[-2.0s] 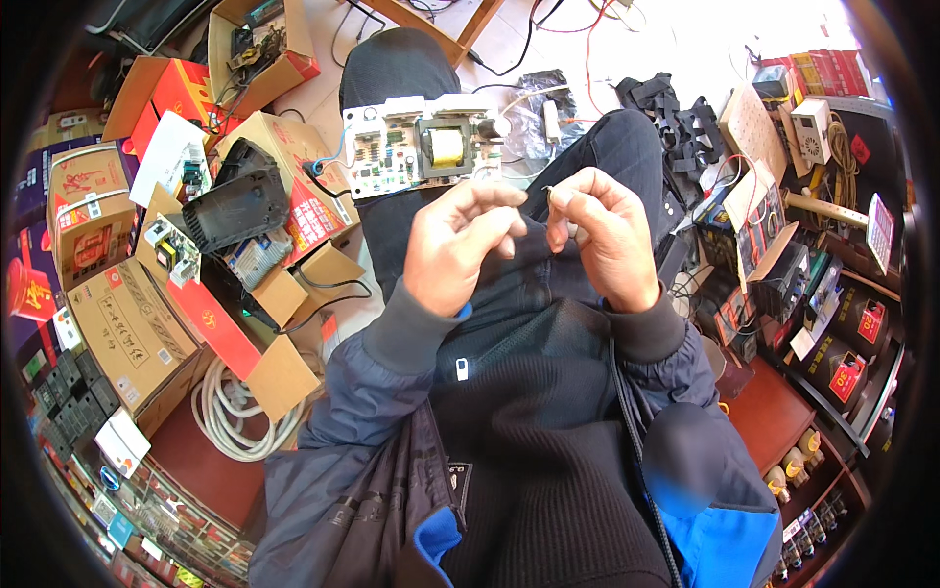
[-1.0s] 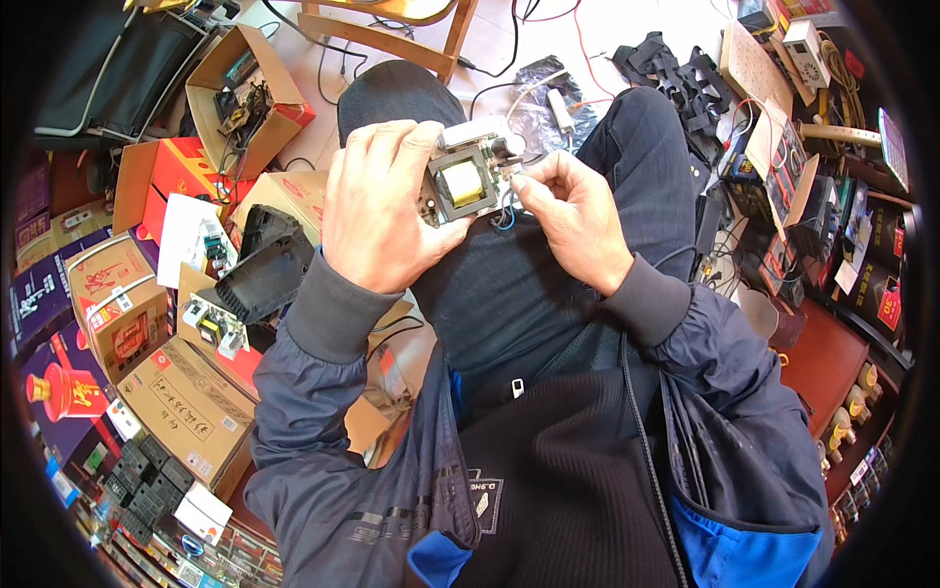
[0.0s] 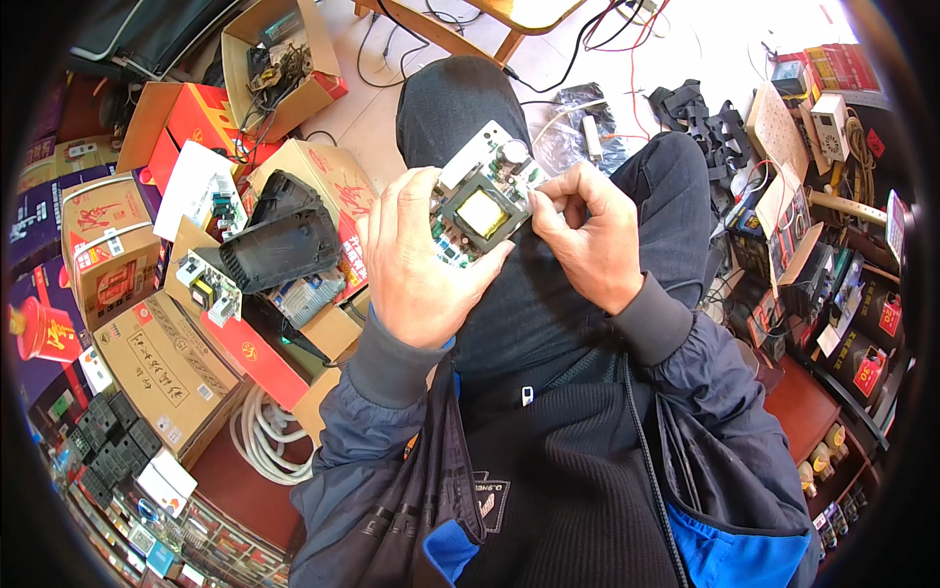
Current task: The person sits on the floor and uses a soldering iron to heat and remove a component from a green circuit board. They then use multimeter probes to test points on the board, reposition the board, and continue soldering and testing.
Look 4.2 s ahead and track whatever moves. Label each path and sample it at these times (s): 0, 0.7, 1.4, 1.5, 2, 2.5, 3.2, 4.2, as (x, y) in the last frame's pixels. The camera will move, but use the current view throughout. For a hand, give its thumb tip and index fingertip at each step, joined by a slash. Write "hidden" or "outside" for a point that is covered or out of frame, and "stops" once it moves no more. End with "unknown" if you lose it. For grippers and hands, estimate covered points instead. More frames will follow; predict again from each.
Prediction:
circuit board with yellow transformer: (474, 218) (466, 222) (453, 230) (452, 230) (450, 218) (459, 213) (468, 207) (472, 199)
left hand: (493, 246)/(441, 170) (487, 252)/(430, 175) (475, 263)/(413, 182) (475, 263)/(411, 180) (458, 257)/(489, 181) (458, 251)/(487, 184) (469, 237)/(506, 184) (480, 234)/(509, 179)
right hand: (535, 199)/(546, 201) (523, 202)/(538, 199) (515, 206)/(525, 202) (514, 202)/(525, 201) (511, 199)/(530, 193) (519, 209)/(528, 176) (518, 206)/(527, 175) (516, 193)/(525, 182)

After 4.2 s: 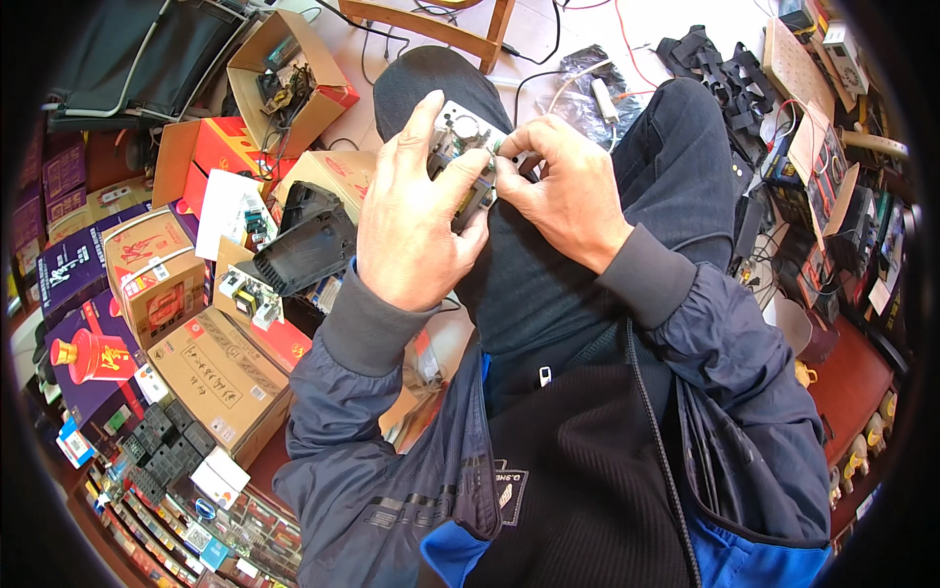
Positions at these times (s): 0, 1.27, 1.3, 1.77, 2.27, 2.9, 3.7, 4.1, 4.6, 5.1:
left hand: (473, 209)/(487, 151) (466, 213)/(485, 154) (466, 213)/(485, 154) (463, 215)/(487, 157) (465, 213)/(486, 159) (462, 212)/(486, 157) (460, 215)/(485, 160) (455, 218)/(486, 162) (454, 222)/(484, 164) (461, 217)/(490, 160)

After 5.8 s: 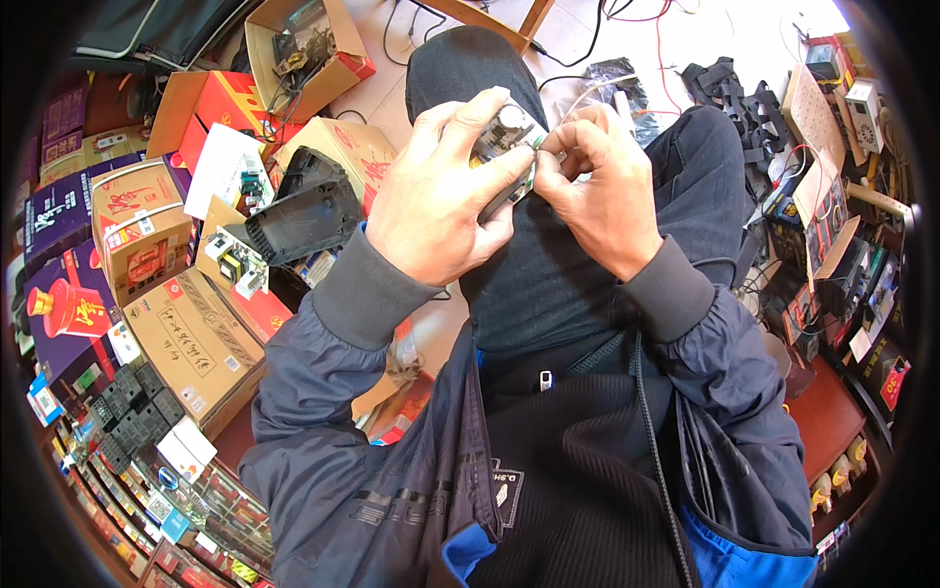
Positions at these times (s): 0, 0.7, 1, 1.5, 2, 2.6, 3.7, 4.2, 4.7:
circuit board with yellow transformer: (495, 162) (496, 160) (496, 161) (496, 158) (492, 160) (489, 166) (483, 172) stops
left hand: (495, 206)/(527, 150) (493, 206)/(527, 148) (493, 205)/(527, 150) (492, 207)/(526, 151) (491, 207)/(523, 152) (482, 206)/(525, 154) (481, 210)/(522, 159) stops
right hand: (540, 159)/(554, 150) (540, 157)/(552, 148) (542, 157)/(551, 149) (544, 160)/(548, 150) (544, 161)/(549, 152) (534, 162)/(537, 145) (526, 158)/(535, 147) stops

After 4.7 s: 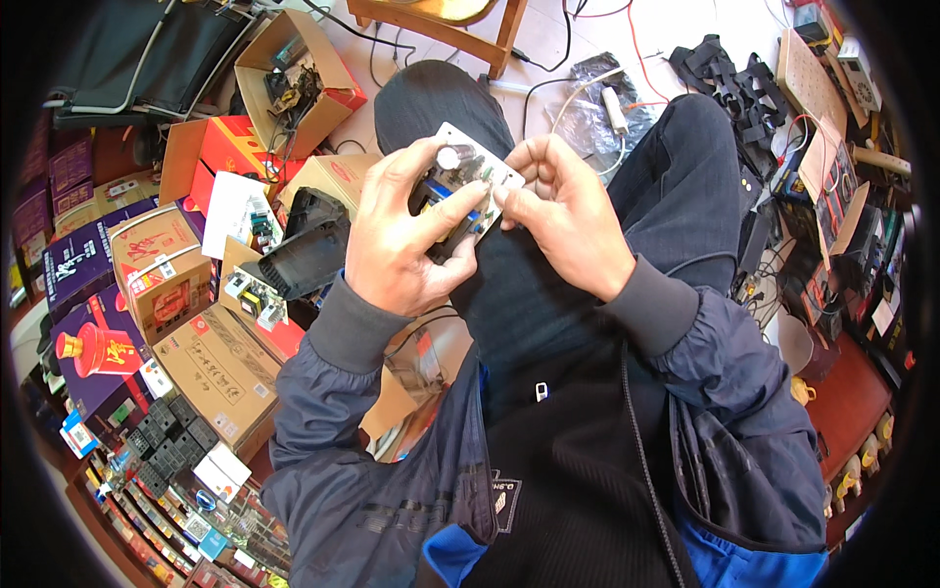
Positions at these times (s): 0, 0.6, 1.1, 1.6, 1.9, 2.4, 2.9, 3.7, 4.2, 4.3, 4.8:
circuit board with yellow transformer: (452, 204) (397, 226) (366, 236) (470, 221) (473, 220) (475, 216) (489, 226) (509, 217) stops
left hand: (455, 240)/(482, 189) (415, 241)/(407, 188) (390, 256)/(380, 188) (486, 233)/(502, 165) (497, 237)/(504, 169) (496, 238)/(502, 165) (499, 252)/(508, 185) (515, 250)/(523, 187) stops
right hand: (498, 192)/(501, 171) (492, 188)/(486, 136) (501, 207)/(493, 132) (537, 205)/(534, 144) (544, 198)/(531, 146) (544, 195)/(532, 144) (542, 181)/(544, 159) (543, 183)/(552, 166) (543, 184)/(551, 164) stops

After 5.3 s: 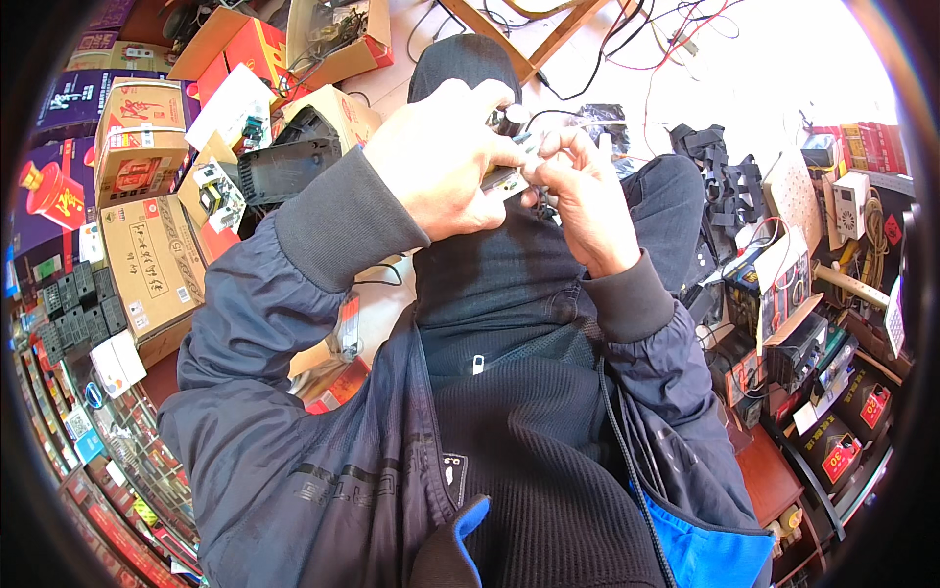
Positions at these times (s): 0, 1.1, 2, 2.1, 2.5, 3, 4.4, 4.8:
circuit board with yellow transformer: (496, 173) (458, 163) (461, 166) (461, 164) (472, 165) stops
left hand: (488, 203)/(518, 156) (456, 204)/(490, 144) (458, 205)/(491, 155) (460, 204)/(489, 153) (468, 197)/(484, 144) (474, 194)/(487, 145) (471, 205)/(483, 163) (474, 206)/(486, 164)
right hand: (534, 162)/(541, 149) (496, 165)/(502, 146) (501, 166)/(502, 150) (504, 168)/(502, 148) (516, 164)/(510, 142) (503, 160)/(514, 148) (500, 170)/(506, 159) (505, 168)/(513, 156)

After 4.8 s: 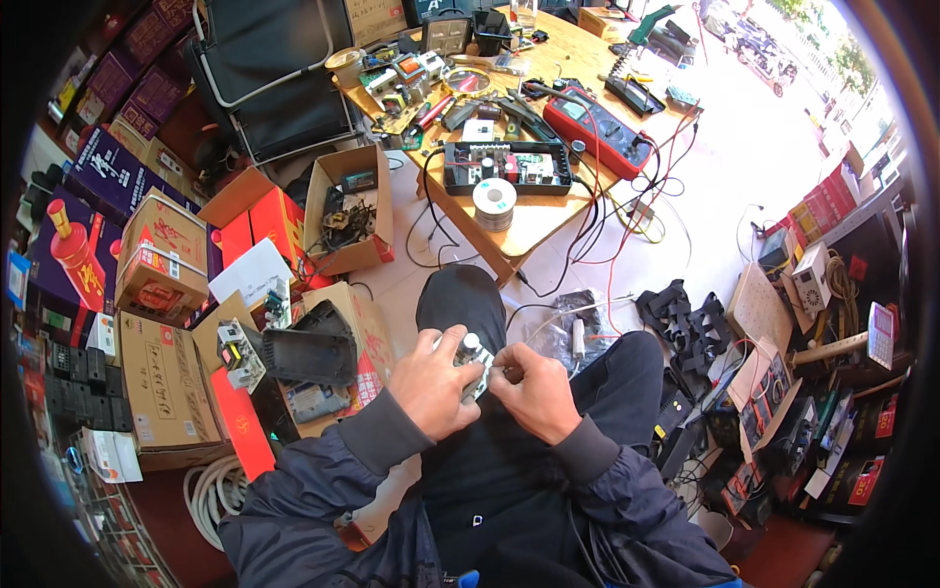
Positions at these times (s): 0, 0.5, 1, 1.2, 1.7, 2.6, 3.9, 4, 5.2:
circuit board with yellow transformer: (468, 373) (464, 370) (460, 374) (459, 375) (460, 374) (449, 378) (464, 372) (464, 373) (402, 353)
left hand: (469, 405)/(479, 373) (460, 399)/(474, 363) (459, 398)/(471, 357) (460, 398)/(471, 357) (459, 400)/(473, 359) (453, 399)/(475, 356) (461, 403)/(484, 367) (460, 403)/(484, 366) (415, 374)/(422, 334)
right hand: (493, 375)/(499, 364) (495, 370)/(496, 361) (492, 370)/(493, 361) (489, 365)/(492, 358) (488, 366)/(489, 361) (498, 365)/(496, 352) (494, 377)/(498, 366) (493, 377)/(498, 367) (561, 296)/(570, 272)

